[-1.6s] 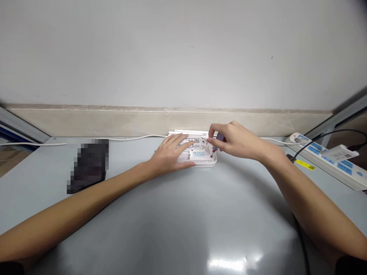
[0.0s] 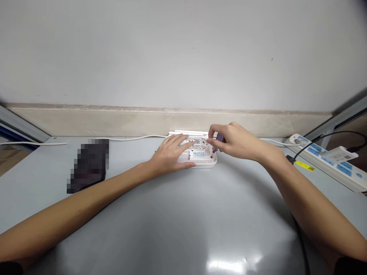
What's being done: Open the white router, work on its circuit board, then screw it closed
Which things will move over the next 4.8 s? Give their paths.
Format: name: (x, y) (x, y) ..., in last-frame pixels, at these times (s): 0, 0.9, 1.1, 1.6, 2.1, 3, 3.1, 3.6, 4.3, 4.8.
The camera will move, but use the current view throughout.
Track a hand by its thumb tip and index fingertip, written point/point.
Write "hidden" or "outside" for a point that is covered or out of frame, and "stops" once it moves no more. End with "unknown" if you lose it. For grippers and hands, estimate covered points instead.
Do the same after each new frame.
right hand: (211, 142)/(212, 143) (214, 142)/(224, 148) (217, 146)/(217, 150) (217, 143)/(213, 144) (218, 143)/(214, 145) (217, 143)/(216, 145) (217, 143)/(216, 145) (219, 147)/(214, 148) stops

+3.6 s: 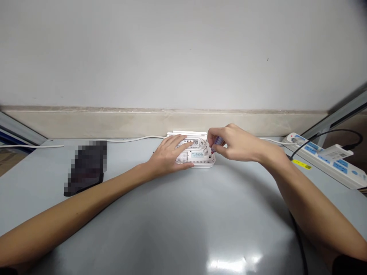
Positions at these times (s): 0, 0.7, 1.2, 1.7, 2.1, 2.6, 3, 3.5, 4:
right hand: (217, 147)/(213, 148) (218, 148)/(211, 148) (218, 147)/(211, 147) (214, 145)/(211, 149) (210, 144)/(212, 146) (215, 148)/(206, 145) (211, 141)/(218, 149) (217, 148)/(210, 145) (212, 151)/(207, 150)

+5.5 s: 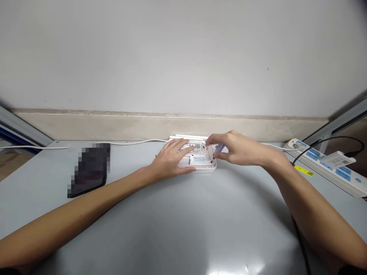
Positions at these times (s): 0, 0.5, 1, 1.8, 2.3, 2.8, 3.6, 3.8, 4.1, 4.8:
purple-handled screwdriver: (218, 150) (218, 148) (219, 150) (219, 146) (220, 144) (225, 138) (213, 147) (213, 147) (212, 146) (222, 148)
right hand: (213, 155)/(209, 151) (212, 151)/(211, 151) (214, 156)/(213, 156) (212, 151)/(218, 156) (213, 153)/(219, 162) (218, 143)/(217, 152) (206, 153)/(205, 159) (206, 153)/(205, 160) (207, 152)/(205, 158) (209, 147)/(206, 154)

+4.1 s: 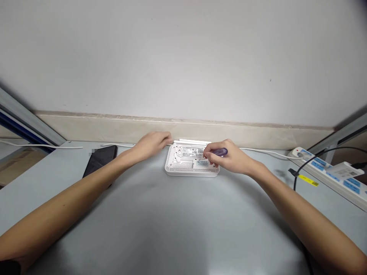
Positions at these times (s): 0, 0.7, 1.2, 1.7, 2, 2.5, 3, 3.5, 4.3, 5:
purple-handled screwdriver: (216, 152) (225, 154) (223, 156) (221, 159) (219, 157) (220, 156) (210, 146) (178, 146) (174, 149) (168, 145)
small dark screw: hidden (193, 156) (192, 157) (193, 158) (193, 157) (195, 158) (187, 160) (170, 166) hidden hidden
left hand: (172, 142)/(167, 148) (195, 157)/(192, 160) (196, 158)/(192, 161) (194, 156)/(194, 162) (194, 157)/(193, 161) (194, 157)/(194, 163) (172, 130)/(175, 135) (154, 125)/(158, 131) (149, 124)/(158, 130) (173, 145)/(174, 139)
right hand: (210, 157)/(208, 163) (213, 152)/(209, 159) (210, 155)/(207, 161) (208, 158)/(205, 164) (209, 157)/(206, 163) (207, 156)/(206, 162) (200, 150)/(198, 156) (171, 152)/(176, 159) (174, 164)/(173, 155) (204, 157)/(198, 154)

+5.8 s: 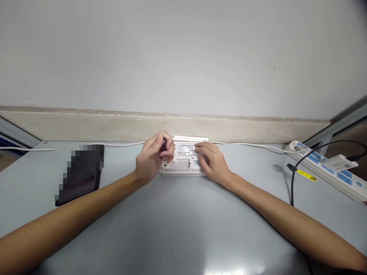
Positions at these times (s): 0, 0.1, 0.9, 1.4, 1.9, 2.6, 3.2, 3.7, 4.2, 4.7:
purple-handled screwdriver: (163, 147) (159, 149) (156, 148) (154, 146) (155, 146) (157, 150) (159, 155) (160, 153) (155, 148) (155, 146)
left hand: (165, 136)/(166, 150) (168, 138)/(161, 155) (169, 143)/(157, 153) (164, 140)/(159, 148) (165, 141)/(160, 149) (167, 144)/(163, 154) (171, 149)/(164, 159) (171, 144)/(166, 156) (170, 137)/(163, 149) (164, 133)/(157, 147)
right hand: (201, 155)/(194, 154) (201, 155)/(193, 154) (201, 156)/(194, 154) (202, 156)/(194, 158) (192, 155)/(194, 156) stops

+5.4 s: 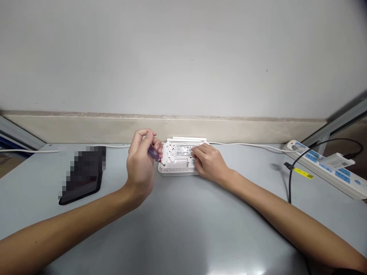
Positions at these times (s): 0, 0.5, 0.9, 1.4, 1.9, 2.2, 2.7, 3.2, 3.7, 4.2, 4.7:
purple-handled screwdriver: (154, 154) (153, 146) (153, 146) (158, 148) (152, 147) (153, 144) (153, 146) (156, 147) (158, 148) (156, 149) (153, 146)
left hand: (155, 136)/(155, 140) (162, 140)/(166, 144) (163, 138)/(168, 143) (162, 129)/(163, 132) (164, 133)/(165, 135) (163, 137)/(165, 138) (162, 137)/(164, 141) (163, 132)/(165, 140) (165, 134)/(161, 146) (158, 132)/(160, 143) (162, 136)/(160, 145)

